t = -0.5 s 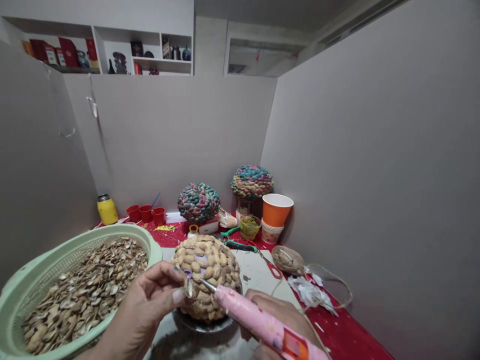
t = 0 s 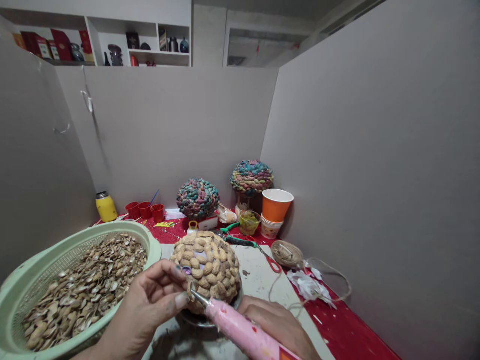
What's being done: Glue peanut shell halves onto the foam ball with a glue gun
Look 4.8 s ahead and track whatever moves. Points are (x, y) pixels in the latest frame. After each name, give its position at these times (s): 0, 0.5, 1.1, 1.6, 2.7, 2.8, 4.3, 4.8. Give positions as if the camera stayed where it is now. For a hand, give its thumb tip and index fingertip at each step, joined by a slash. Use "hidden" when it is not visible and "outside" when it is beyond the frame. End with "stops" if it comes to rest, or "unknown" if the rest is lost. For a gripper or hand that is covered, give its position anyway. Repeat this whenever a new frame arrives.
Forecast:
left hand: (189, 294)/(181, 283) (188, 296)/(181, 284) (190, 298)/(182, 282) (190, 299)/(180, 282) (186, 293)/(176, 276) (186, 293)/(175, 275) (190, 292)/(179, 275) (186, 288)/(175, 272)
right hand: outside/(249, 347) outside/(250, 348) outside/(254, 348) outside/(257, 354) outside/(261, 357) stops

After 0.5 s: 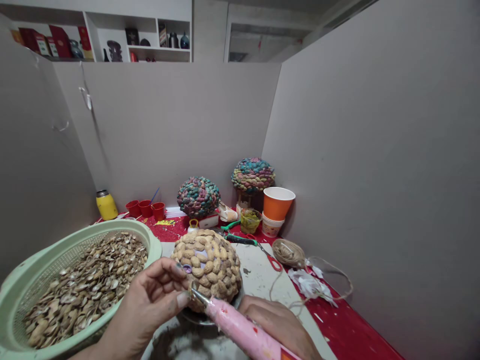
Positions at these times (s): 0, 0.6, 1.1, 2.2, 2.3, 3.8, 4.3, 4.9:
pink hot glue gun: (251, 334) (252, 334) (253, 332) (255, 333) (255, 333) (254, 340) (252, 340) (264, 308)
peanut shell half: (192, 289) (193, 293) (194, 294) (190, 287) (190, 287) (194, 290) (191, 285) (181, 278)
left hand: (188, 294)/(181, 282) (190, 297)/(182, 281) (190, 298)/(180, 281) (185, 292)/(176, 274) (185, 292)/(175, 273) (190, 290)/(179, 274) (186, 287)/(175, 271) (175, 281)/(162, 265)
right hand: outside/(251, 348) outside/(255, 348) outside/(258, 353) outside/(262, 356) stops

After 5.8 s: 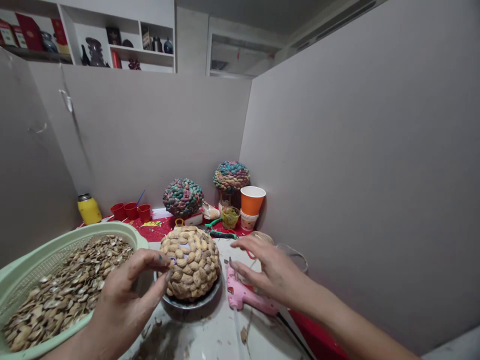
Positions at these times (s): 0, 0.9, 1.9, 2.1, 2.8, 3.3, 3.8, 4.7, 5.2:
left hand: (165, 272)/(167, 268) (180, 278)/(191, 286) (177, 240)/(182, 225) (183, 244)/(187, 226) (184, 254)/(185, 230) (183, 255)/(185, 230) (184, 252)/(184, 230) (186, 260)/(188, 229) (188, 259)/(190, 228)
right hand: (233, 263)/(230, 251) (187, 233)/(180, 227) (197, 236)/(188, 228) (205, 259)/(194, 262) (191, 265)/(186, 265) (191, 262)/(184, 264) (199, 264)/(188, 256) (199, 262)/(193, 262) (198, 261)/(195, 262)

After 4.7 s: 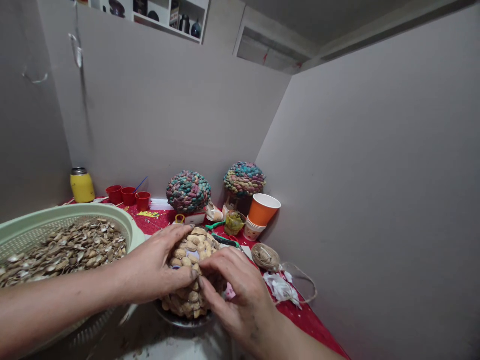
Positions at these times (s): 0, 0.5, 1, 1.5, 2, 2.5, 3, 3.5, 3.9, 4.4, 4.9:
left hand: (190, 269)/(194, 228) (192, 267)/(197, 229) (191, 268)/(195, 228) (197, 252)/(194, 228) (193, 255)/(189, 228) (191, 255)/(189, 229) (193, 252)/(189, 229) (195, 251)/(189, 228) (188, 270)/(187, 228) stops
right hand: (207, 275)/(201, 275) (207, 273)/(204, 274) (208, 273)/(205, 274) (213, 280)/(210, 286) (201, 278)/(198, 281) (203, 283)/(194, 282) (204, 283)/(194, 280) (207, 293)/(196, 278) (218, 289)/(204, 277) (210, 276)/(203, 276) (210, 275)/(205, 278)

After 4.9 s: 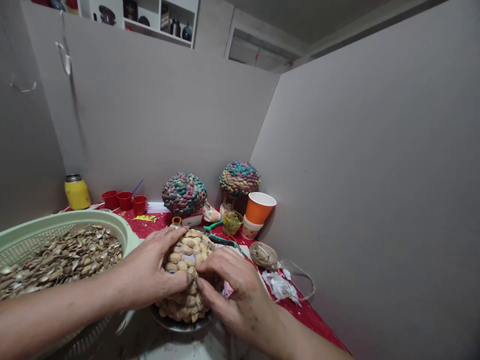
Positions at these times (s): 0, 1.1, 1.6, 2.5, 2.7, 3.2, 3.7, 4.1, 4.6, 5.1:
foam ball covered in peanut shells: (186, 276) (186, 276) (186, 276) (183, 277) (184, 277) (188, 270) (194, 266) (193, 266) (196, 263) (203, 260)
left hand: (183, 274)/(185, 230) (182, 275)/(184, 231) (188, 261)/(186, 228) (161, 310)/(143, 263) (166, 319)/(148, 266) (171, 317)/(148, 258) (174, 312)/(150, 252) (176, 313)/(141, 248) (174, 290)/(144, 240) (179, 274)/(161, 237)
right hand: (204, 277)/(199, 280) (200, 273)/(200, 279) (210, 274)/(204, 271) (195, 269)/(207, 225) (193, 271)/(207, 226) (207, 282)/(218, 224) (205, 299)/(229, 227) (235, 298)/(234, 234) (245, 324)/(242, 242) (242, 243)/(230, 213)

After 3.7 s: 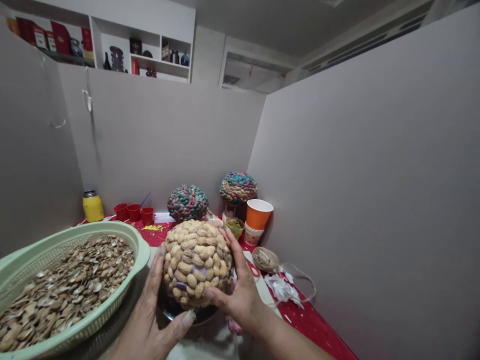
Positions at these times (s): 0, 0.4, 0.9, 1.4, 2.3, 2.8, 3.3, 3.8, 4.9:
foam ball covered in peanut shells: (197, 264) (196, 263) (197, 259) (204, 259) (229, 237) (249, 234) (248, 230) (235, 235) (228, 225)
left hand: (182, 304)/(160, 254) (183, 302)/(152, 250) (180, 280)/(155, 244) (184, 268)/(169, 242) (190, 267)/(188, 253) (215, 278)/(198, 245) (225, 292)/(204, 245) (215, 260)/(199, 238) (197, 243)/(203, 243)
right hand: (206, 289)/(226, 231) (228, 285)/(229, 235) (233, 301)/(232, 240) (235, 243)/(227, 219) (266, 228)/(253, 217) (285, 230)/(264, 217) (277, 228)/(254, 217) (274, 236)/(263, 216) (339, 249)/(316, 200)

